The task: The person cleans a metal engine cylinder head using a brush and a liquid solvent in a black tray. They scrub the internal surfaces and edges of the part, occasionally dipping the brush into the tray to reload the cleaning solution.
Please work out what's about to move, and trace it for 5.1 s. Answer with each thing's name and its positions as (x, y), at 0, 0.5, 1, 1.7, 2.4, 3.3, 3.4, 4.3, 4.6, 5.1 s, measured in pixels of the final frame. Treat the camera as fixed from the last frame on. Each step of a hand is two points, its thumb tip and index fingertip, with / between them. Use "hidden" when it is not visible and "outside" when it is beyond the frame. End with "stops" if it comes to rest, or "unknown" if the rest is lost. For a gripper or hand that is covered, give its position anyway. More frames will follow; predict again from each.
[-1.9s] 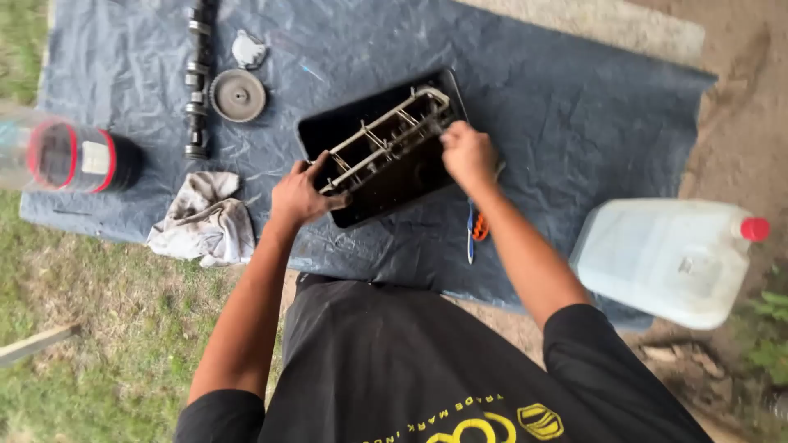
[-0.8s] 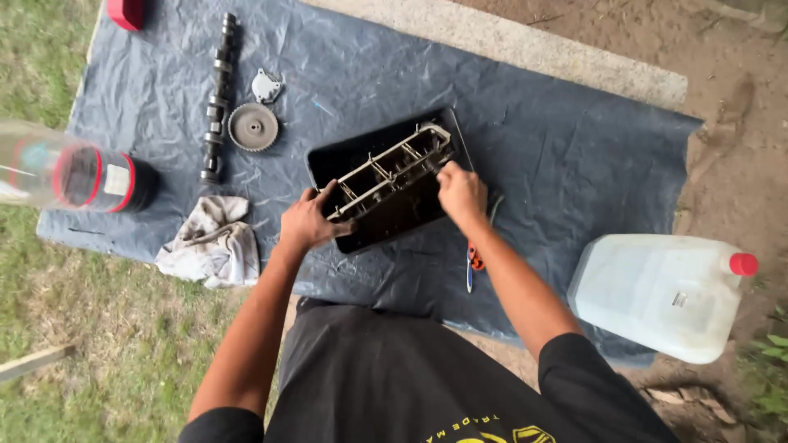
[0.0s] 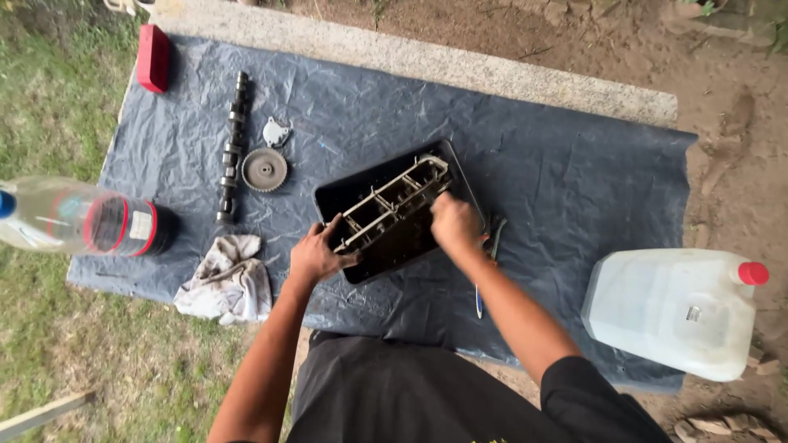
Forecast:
small black scrub brush: (438, 201) (436, 200) (416, 221) (423, 213) (446, 195) (438, 203) (438, 200) (426, 210) (430, 206) (434, 205)
right hand: (437, 207)/(439, 211) (438, 208)/(441, 211) (419, 225)/(421, 228) (423, 217)/(426, 220) (447, 202)/(454, 204) (438, 210)/(443, 216) (439, 205)/(443, 212) (427, 214)/(431, 216) (432, 210)/(434, 208) (434, 209)/(440, 211)

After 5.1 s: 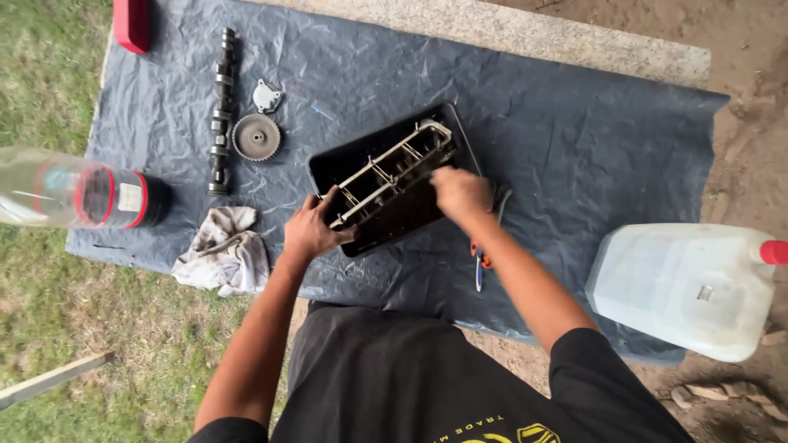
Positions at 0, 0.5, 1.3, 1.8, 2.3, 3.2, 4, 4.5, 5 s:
small black scrub brush: (433, 176) (458, 165) (464, 188) (458, 184) stops
orange-handled paintbrush: (473, 249) (473, 249) (473, 249) (473, 249) (506, 219) (357, 232) (407, 188) (403, 181) (407, 191)
right hand: (434, 180)/(440, 182) (458, 168)/(463, 166) (466, 192)/(468, 184) (490, 231)/(490, 234) (516, 225)/(519, 226) (371, 228)/(372, 221) (432, 181)/(434, 175) (422, 177)/(421, 176) (421, 184)/(420, 187)

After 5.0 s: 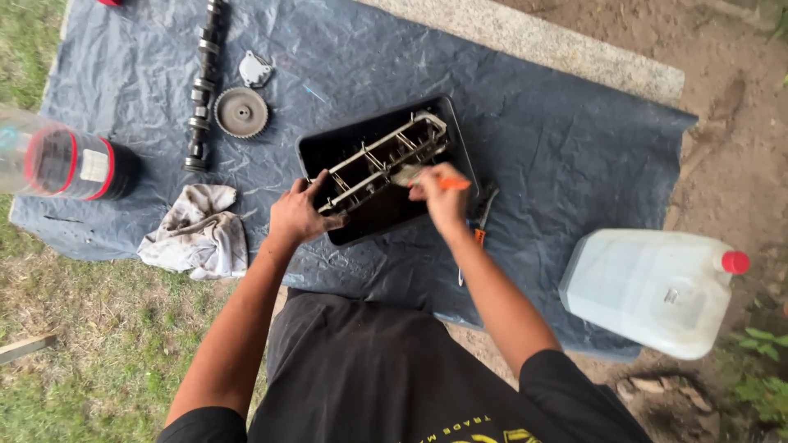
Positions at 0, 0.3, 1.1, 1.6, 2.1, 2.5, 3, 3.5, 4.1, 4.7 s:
orange-handled paintbrush: (432, 181) (433, 182) (463, 160) (459, 164) (445, 174) (421, 197) (405, 207) (421, 198) (441, 186) (450, 169)
right hand: (418, 176)/(416, 178) (423, 175)/(420, 179) (459, 156)/(457, 151) (452, 161)/(448, 160) (435, 169)/(432, 169) (409, 193)/(407, 192) (394, 202)/(393, 200) (412, 194)/(410, 192) (429, 178)/(427, 183) (438, 161)/(438, 167)

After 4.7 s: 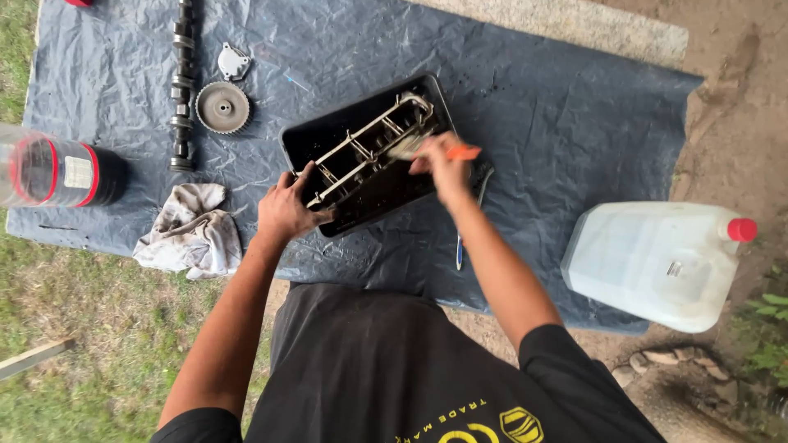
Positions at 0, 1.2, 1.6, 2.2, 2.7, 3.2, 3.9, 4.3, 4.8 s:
orange-handled paintbrush: (436, 150) (437, 155) (431, 161) (421, 164) (426, 169) (427, 152) (430, 103) (434, 111) (427, 182)
left hand: (338, 217)/(311, 164) (347, 223)/(316, 163) (346, 226)/(318, 165) (348, 225)/(317, 166) (348, 225)/(318, 167) (349, 224)/(319, 165) (348, 224)/(317, 166) (351, 229)/(323, 171) (346, 224)/(315, 165)
right hand: (424, 143)/(425, 149) (423, 154)/(421, 150) (423, 159)/(421, 153) (413, 162)/(409, 163) (415, 168)/(412, 166) (417, 151)/(413, 147) (421, 105)/(421, 108) (425, 108)/(426, 111) (416, 181)/(415, 176)

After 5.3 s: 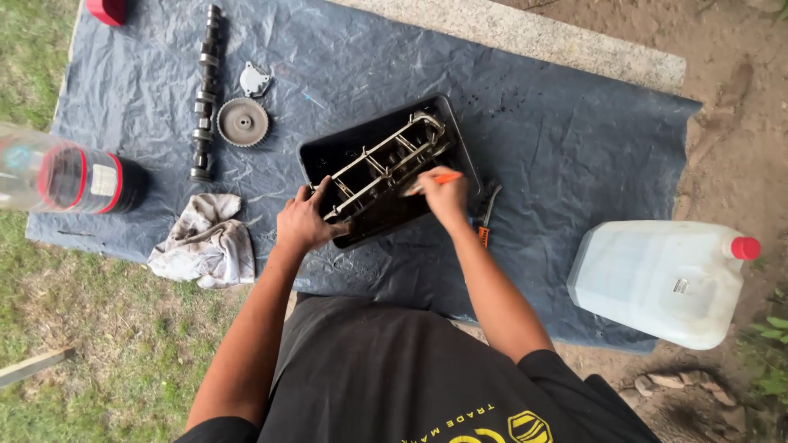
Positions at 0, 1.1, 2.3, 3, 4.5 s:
orange-handled paintbrush: (431, 182) (427, 190) (491, 199) (504, 218) (504, 218)
gray-handled wire brush: (490, 206) (490, 206) (490, 206) (490, 206) (426, 163)
right hand: (422, 180)/(419, 179) (416, 190)/(411, 184) (494, 192)/(486, 182) (509, 237)/(494, 246) (427, 161)/(432, 165)

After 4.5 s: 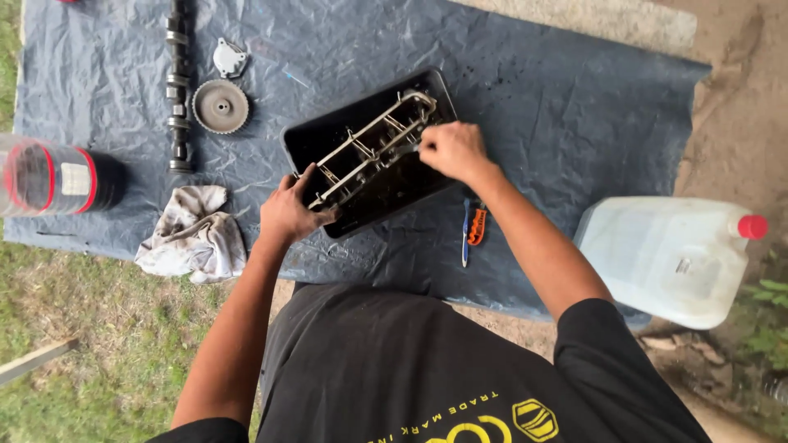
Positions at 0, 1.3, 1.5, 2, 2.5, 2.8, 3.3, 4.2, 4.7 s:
gray-handled wire brush: (417, 148) (423, 145) (410, 154) (436, 132) (408, 143) (406, 154) (434, 139) (389, 176) (374, 190)
right hand: (418, 146)/(424, 149) (426, 146)/(432, 150) (411, 153)/(420, 154) (439, 132)/(448, 133) (410, 149)/(418, 148) (407, 156)/(418, 155) (438, 139)/(442, 144) (396, 186)/(397, 186) (380, 194)/(381, 197)

